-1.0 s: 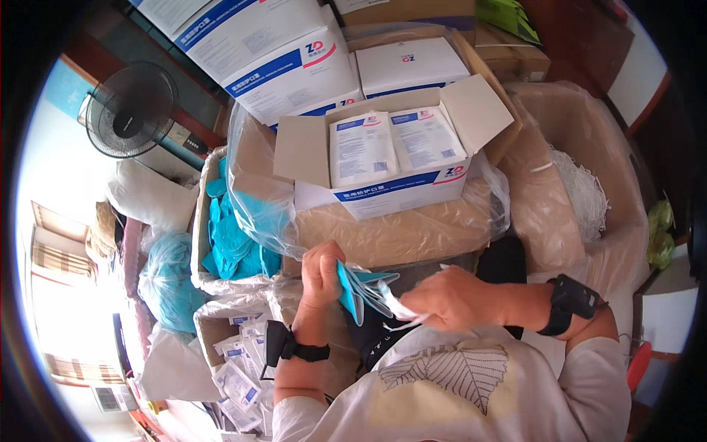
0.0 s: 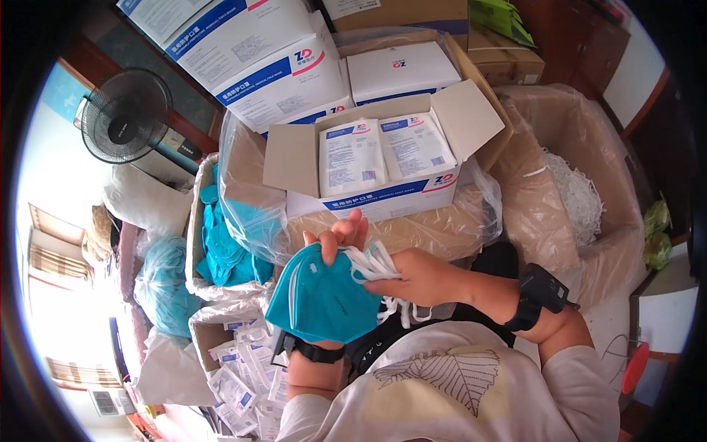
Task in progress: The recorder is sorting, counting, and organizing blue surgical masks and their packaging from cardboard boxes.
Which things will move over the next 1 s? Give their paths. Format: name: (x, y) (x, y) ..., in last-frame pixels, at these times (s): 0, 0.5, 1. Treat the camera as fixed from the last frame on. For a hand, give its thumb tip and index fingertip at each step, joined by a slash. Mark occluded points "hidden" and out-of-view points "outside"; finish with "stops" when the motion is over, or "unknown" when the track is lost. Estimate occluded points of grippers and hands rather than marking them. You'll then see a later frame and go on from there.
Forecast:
bunch of blue masks with white straps: (329, 296) (394, 281) (408, 287)
left hand: (303, 236)/(326, 262) (401, 243)/(394, 214) (393, 240)/(391, 247)
right hand: (375, 295)/(375, 281) (424, 276)/(428, 265) (445, 283)/(445, 268)

